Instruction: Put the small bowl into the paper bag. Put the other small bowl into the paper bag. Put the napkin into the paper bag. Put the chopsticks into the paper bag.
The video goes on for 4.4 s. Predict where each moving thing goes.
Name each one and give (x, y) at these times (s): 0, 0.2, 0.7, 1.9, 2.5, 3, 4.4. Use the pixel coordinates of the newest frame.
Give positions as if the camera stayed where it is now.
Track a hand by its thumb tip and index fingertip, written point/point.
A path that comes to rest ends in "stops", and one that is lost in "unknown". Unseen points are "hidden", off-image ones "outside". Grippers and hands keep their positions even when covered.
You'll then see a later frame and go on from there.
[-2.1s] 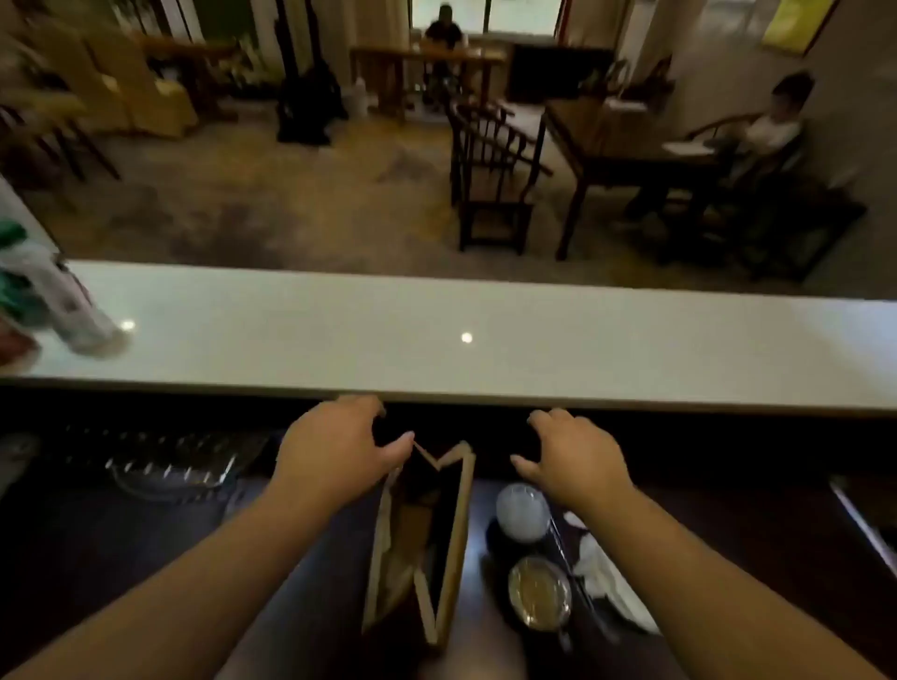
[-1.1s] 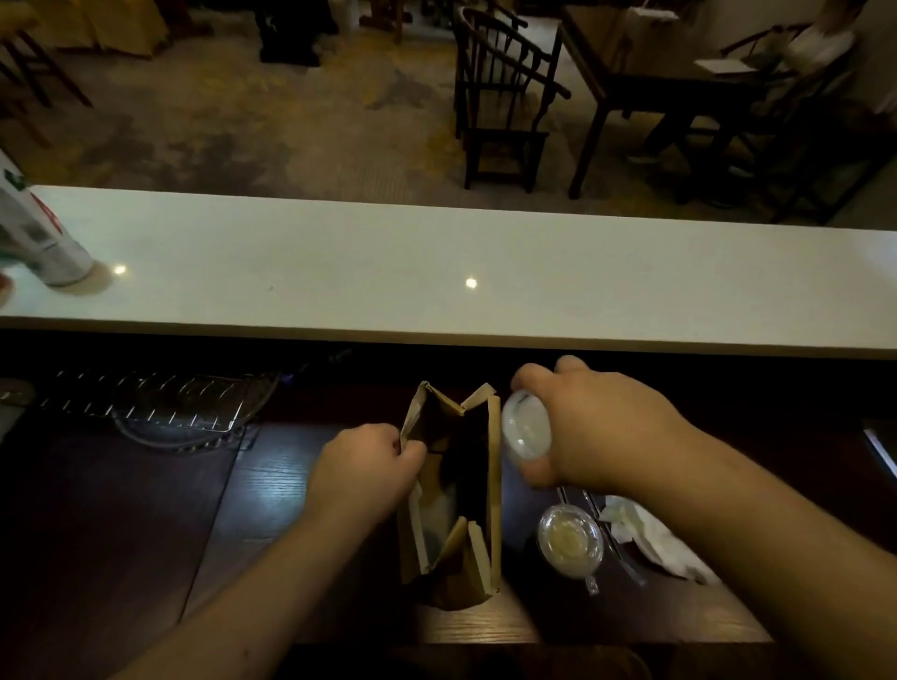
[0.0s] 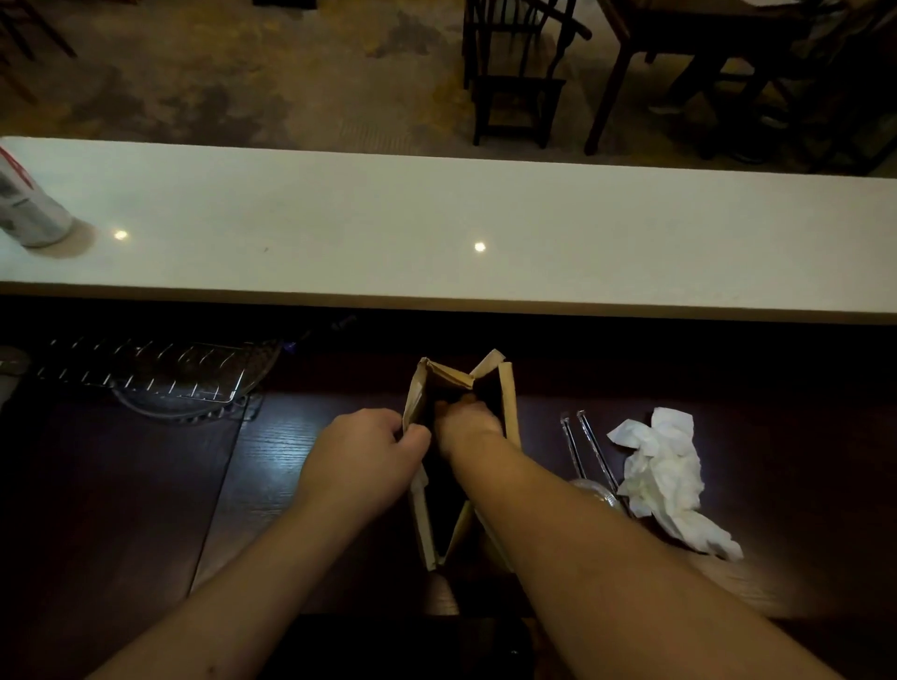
small glass bowl with handle: (594, 496) (589, 502) (576, 514) hidden hidden (452, 513) (452, 513)
crumpled white napkin: (667, 477) (667, 477) (667, 477) (667, 477) (667, 477) (661, 464) (465, 460)
pair of dark chopsticks: (586, 456) (586, 456) (586, 456) (586, 456) (586, 456) (586, 456) (591, 483)
right hand: (453, 437)/(448, 414) (452, 439)/(443, 423) (564, 554)/(569, 465) (462, 530)/(453, 453) (438, 466)/(435, 446) (647, 511)/(644, 434) (574, 475)/(600, 482)

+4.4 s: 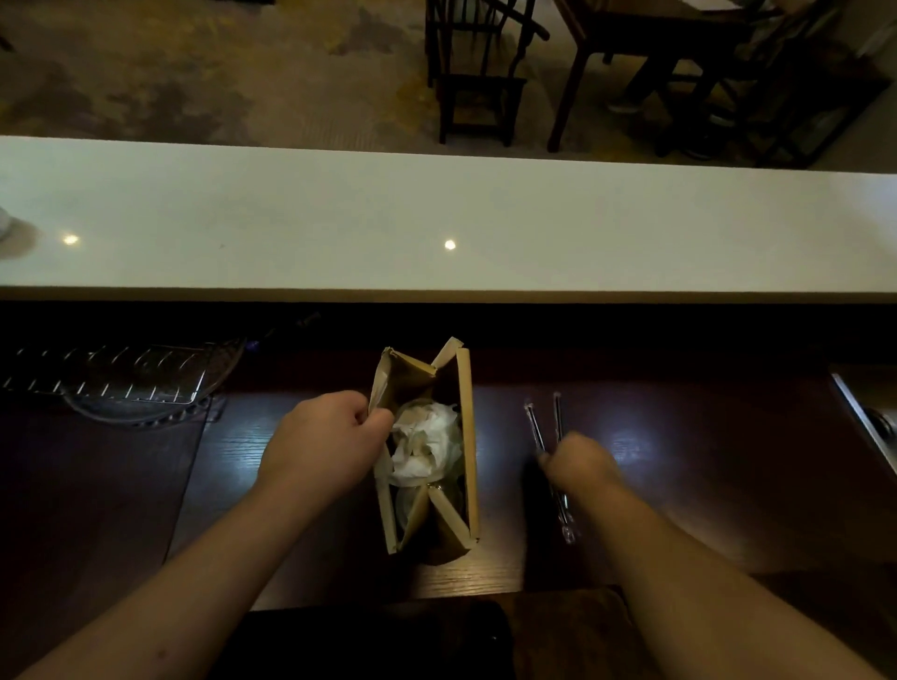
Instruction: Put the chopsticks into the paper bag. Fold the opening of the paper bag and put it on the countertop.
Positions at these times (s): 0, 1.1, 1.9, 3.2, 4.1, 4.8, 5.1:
pair of dark chopsticks: (552, 463) (408, 429) (413, 449) hidden hidden hidden hidden
left hand: (375, 406)/(356, 439) (373, 397)/(354, 430) (348, 428)/(334, 432) (359, 441)/(335, 434) (382, 420)/(388, 399) (373, 417)/(387, 383) (379, 437)/(382, 411)
right hand: (536, 456)/(561, 462) (419, 485)/(422, 474) (477, 383)/(479, 379) (462, 432)/(479, 421) (460, 411)/(447, 392) (447, 387)/(441, 386) (453, 403)/(437, 401)

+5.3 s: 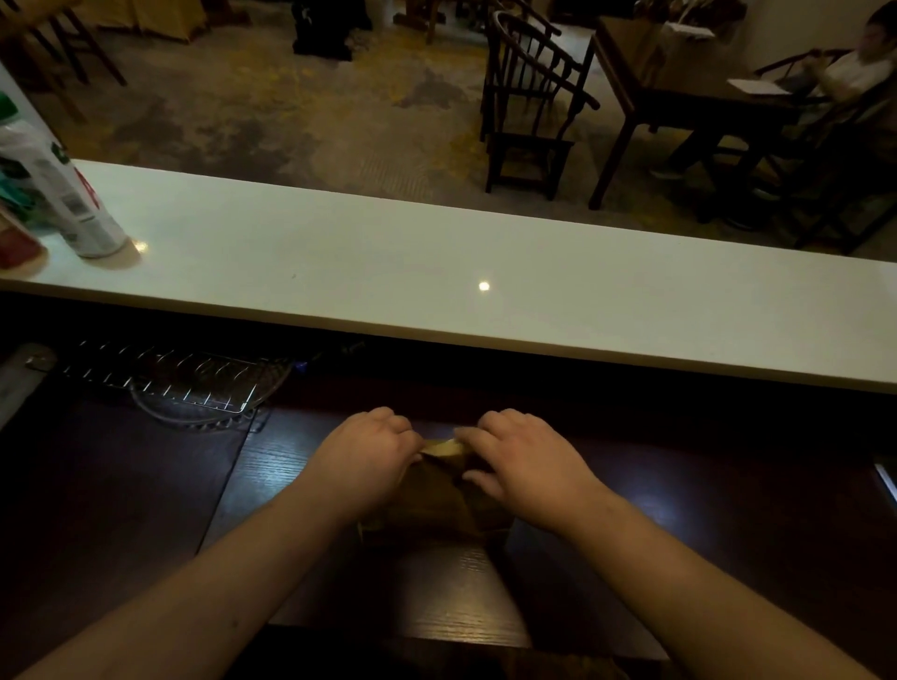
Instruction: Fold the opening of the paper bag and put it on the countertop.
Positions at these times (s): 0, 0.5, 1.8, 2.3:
brown paper bag: (437, 494) (437, 490) (442, 469) (440, 243)
left hand: (421, 455)/(417, 450) (405, 462)/(401, 447) (378, 419)/(364, 428) (362, 122)/(352, 137)
right hand: (468, 473)/(461, 433) (470, 451)/(466, 452) (523, 438)/(532, 448) (557, 180)/(551, 187)

